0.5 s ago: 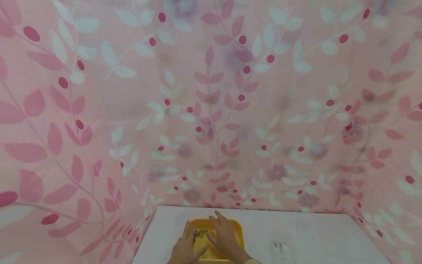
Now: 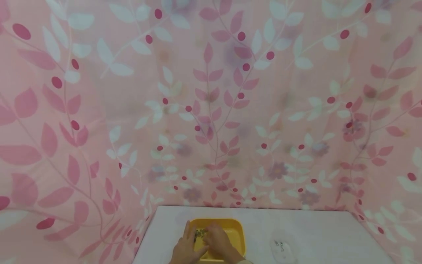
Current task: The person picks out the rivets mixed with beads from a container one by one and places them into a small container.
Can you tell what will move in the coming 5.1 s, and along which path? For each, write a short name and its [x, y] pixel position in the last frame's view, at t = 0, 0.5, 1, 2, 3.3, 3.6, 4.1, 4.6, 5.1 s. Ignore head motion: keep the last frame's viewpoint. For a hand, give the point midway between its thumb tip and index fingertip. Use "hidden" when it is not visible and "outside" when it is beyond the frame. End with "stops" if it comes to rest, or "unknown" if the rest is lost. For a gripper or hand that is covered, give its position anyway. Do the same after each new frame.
right hand: [203, 235] [202, 241] [203, 243] [201, 242] [199, 242] [199, 244] [201, 243] [207, 242] [211, 234]

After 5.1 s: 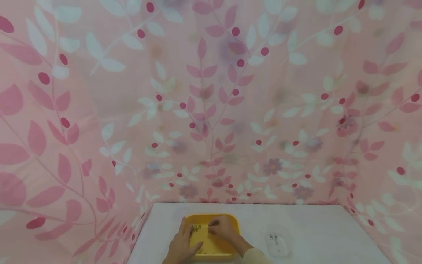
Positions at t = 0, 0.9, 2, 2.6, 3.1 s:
small metal rivet: [209, 227] [234, 218] [267, 223] [275, 227] [277, 236]
right hand: [207, 230] [232, 220] [265, 224] [273, 230] [278, 236]

